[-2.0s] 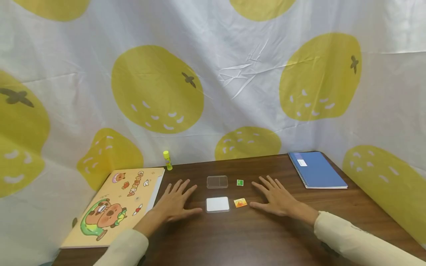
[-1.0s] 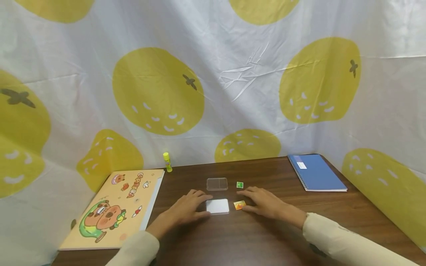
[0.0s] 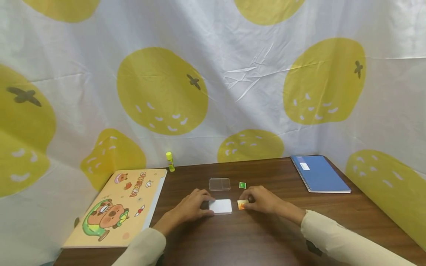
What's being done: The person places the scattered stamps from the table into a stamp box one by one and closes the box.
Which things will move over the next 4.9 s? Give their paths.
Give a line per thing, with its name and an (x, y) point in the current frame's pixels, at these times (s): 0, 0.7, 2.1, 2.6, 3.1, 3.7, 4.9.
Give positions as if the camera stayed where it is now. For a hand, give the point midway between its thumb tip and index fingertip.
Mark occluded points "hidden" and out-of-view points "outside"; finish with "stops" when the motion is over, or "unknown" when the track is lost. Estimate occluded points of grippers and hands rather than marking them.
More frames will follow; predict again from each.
orange and yellow stamp: (243, 205) (239, 202) (217, 207) stops
right hand: (243, 199) (239, 195) (220, 200) (218, 199) (219, 200) (224, 197) (242, 179)

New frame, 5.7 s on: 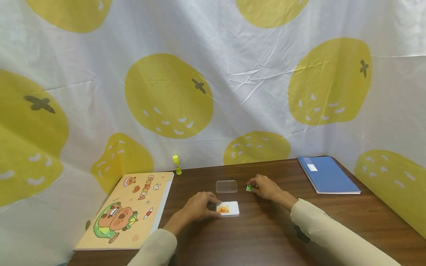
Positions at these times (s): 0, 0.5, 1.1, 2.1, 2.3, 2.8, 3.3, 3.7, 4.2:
small green stamp: (250, 188) (250, 192) (251, 196) (250, 199) (250, 201) (249, 204) (242, 203) (236, 204) (234, 206)
right hand: (250, 185) (250, 189) (251, 193) (250, 196) (250, 197) (249, 198) (242, 196) (237, 197) (236, 199)

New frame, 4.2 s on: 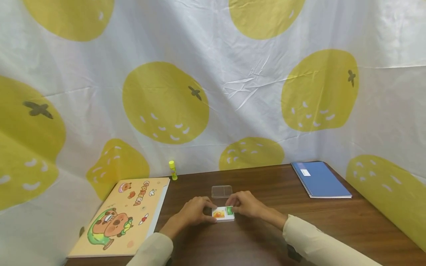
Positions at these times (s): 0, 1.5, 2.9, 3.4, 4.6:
left hand: (219, 210) (219, 210) (214, 190) (217, 189) (217, 195)
right hand: (231, 204) (230, 206) (234, 188) (231, 187) (230, 194)

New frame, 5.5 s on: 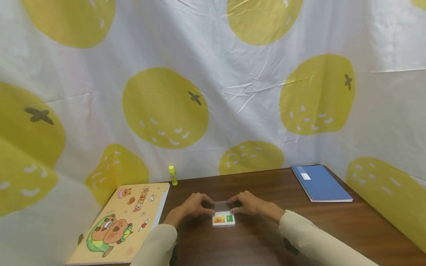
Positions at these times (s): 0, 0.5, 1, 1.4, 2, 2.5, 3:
clear plastic box lid: (222, 208) (222, 210) (223, 216) stops
left hand: (217, 205) (217, 208) (217, 212) (217, 214) stops
right hand: (230, 203) (231, 207) (231, 211) stops

